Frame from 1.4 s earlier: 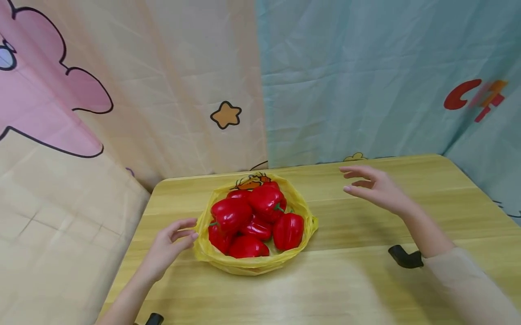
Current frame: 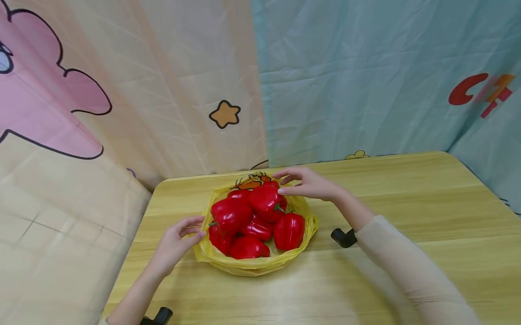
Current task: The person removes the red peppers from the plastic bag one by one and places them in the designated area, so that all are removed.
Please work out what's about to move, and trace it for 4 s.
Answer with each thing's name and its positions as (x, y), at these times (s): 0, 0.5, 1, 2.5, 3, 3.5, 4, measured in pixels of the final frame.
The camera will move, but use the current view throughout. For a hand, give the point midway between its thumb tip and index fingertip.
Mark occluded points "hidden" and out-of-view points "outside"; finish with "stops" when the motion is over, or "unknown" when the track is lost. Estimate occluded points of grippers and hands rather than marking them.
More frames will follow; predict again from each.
red bell pepper: (267, 202) (267, 202) (266, 202) (269, 196) (277, 185) (295, 177) (317, 175)
right hand: (274, 186) (265, 192) (265, 194) (271, 185) (282, 175) (300, 165) (323, 162)

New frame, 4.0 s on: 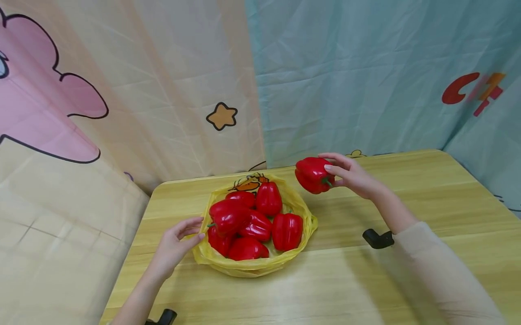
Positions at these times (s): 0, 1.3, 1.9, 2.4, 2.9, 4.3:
red bell pepper: (314, 175) (336, 188) (331, 187) (326, 183) (322, 177) (318, 174)
right hand: (320, 162) (342, 177) (335, 177) (327, 174) (323, 167) (322, 161)

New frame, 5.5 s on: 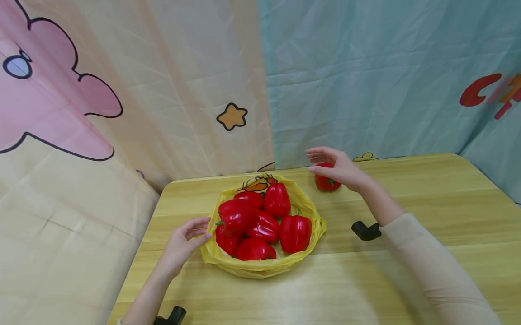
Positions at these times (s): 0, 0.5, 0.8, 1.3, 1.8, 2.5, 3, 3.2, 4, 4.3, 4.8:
red bell pepper: (238, 216) (238, 216) (238, 216) (238, 216) (238, 216) (237, 215) (235, 216) (236, 216) (242, 206) (251, 198) (278, 182)
right hand: (307, 161) (274, 179) (254, 192) (239, 202) (235, 209) (233, 214) (232, 214) (232, 215) (239, 206) (250, 197) (277, 182)

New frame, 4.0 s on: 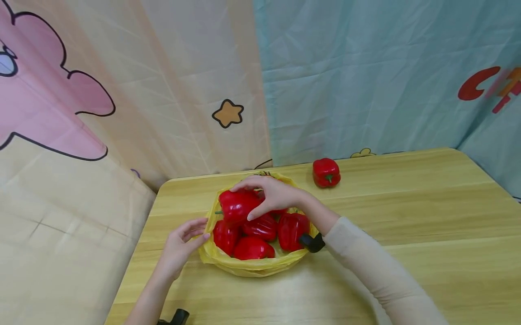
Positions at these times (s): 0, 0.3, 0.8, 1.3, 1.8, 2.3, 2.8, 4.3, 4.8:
red bell pepper: (239, 205) (249, 197) (276, 180) (297, 173) (313, 171) (330, 168) (347, 170) (366, 180) (365, 181)
right hand: (237, 206) (248, 196) (275, 181) (296, 173) (312, 171) (330, 169) (346, 170) (365, 177) (364, 177)

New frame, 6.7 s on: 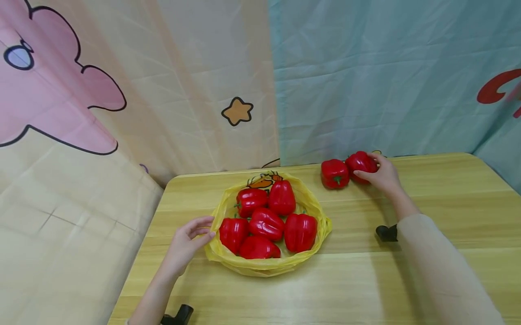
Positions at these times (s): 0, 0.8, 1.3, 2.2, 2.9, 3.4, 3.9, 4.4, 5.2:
right hand: (362, 162) (368, 157) (367, 149) (332, 185) (310, 211) (301, 218) (298, 226) (298, 233) (296, 236)

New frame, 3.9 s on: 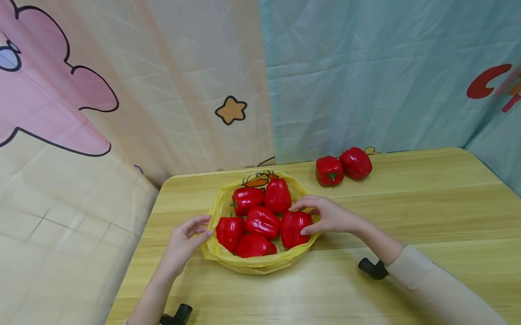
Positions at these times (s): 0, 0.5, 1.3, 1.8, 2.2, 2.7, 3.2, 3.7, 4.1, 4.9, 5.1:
red bell pepper: (296, 229) (296, 230) (296, 233) (295, 230) (296, 230) (296, 230) (296, 227) (296, 222) (300, 214) (326, 199) (336, 195)
right hand: (294, 224) (293, 230) (292, 233) (292, 229) (292, 230) (293, 229) (292, 226) (294, 222) (300, 215) (327, 199) (337, 196)

